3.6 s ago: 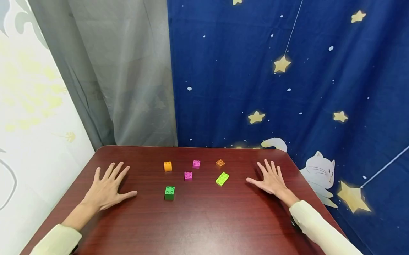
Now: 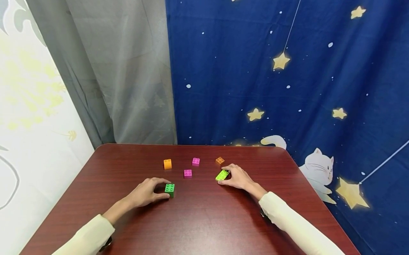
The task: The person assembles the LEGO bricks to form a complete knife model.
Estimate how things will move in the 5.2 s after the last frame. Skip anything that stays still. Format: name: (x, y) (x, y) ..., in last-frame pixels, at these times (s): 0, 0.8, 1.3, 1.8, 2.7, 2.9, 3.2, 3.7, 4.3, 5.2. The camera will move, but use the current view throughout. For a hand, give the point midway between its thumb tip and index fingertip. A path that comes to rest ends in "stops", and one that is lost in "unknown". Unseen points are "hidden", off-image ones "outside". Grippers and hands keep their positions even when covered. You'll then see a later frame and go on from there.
lime green long LEGO plate: (222, 176) (221, 179) (220, 180) (217, 180) (199, 175) (194, 176) (186, 179) (180, 182) (175, 187) (174, 187)
right hand: (216, 176) (217, 181) (214, 180) (212, 179) (195, 176) (190, 177) (182, 181) (174, 184) (169, 189) (168, 188)

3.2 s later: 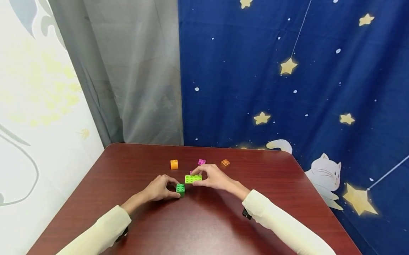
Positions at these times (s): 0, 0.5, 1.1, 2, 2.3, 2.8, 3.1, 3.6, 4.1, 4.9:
lime green long LEGO plate: (193, 179) (187, 182) (181, 187) stops
right hand: (188, 181) (181, 184) (176, 188) (174, 187) (174, 187) (175, 188) (176, 186) (176, 185) (178, 186) (190, 181)

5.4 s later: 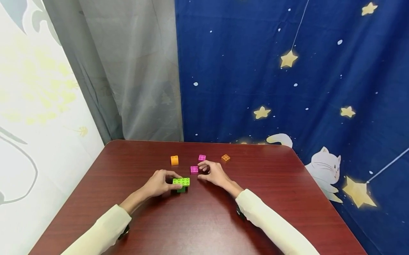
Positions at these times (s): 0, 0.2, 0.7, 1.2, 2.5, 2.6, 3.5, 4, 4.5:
pink square LEGO brick: (194, 170) (194, 170) (194, 170) (194, 171) (192, 172) (191, 172) (181, 178) stops
right hand: (194, 172) (194, 171) (190, 170) (191, 173) (188, 174) (188, 174) (176, 180) stops

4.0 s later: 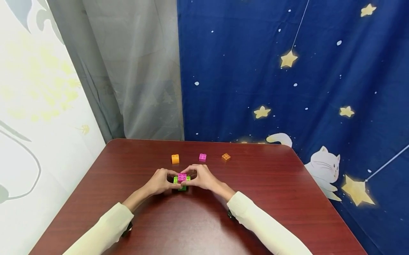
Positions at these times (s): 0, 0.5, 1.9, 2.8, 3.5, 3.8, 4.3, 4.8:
right hand: (177, 180) (177, 180) (185, 178) (209, 170) (224, 161) (226, 159) (224, 158) (219, 159)

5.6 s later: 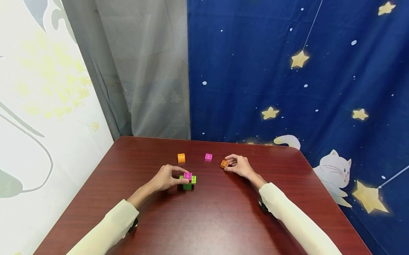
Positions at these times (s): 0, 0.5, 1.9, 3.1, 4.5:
dark orange square LEGO brick: (224, 164) (222, 165) (196, 170) (188, 175) (187, 176)
right hand: (221, 165) (219, 165) (192, 171) (184, 176) (182, 177)

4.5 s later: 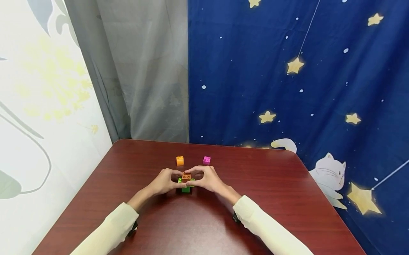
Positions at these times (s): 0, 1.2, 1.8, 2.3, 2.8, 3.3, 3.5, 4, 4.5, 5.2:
right hand: (181, 179) (185, 178) (184, 179) (192, 173) (203, 166) (206, 163) (206, 162) (205, 160) (204, 162) (204, 167)

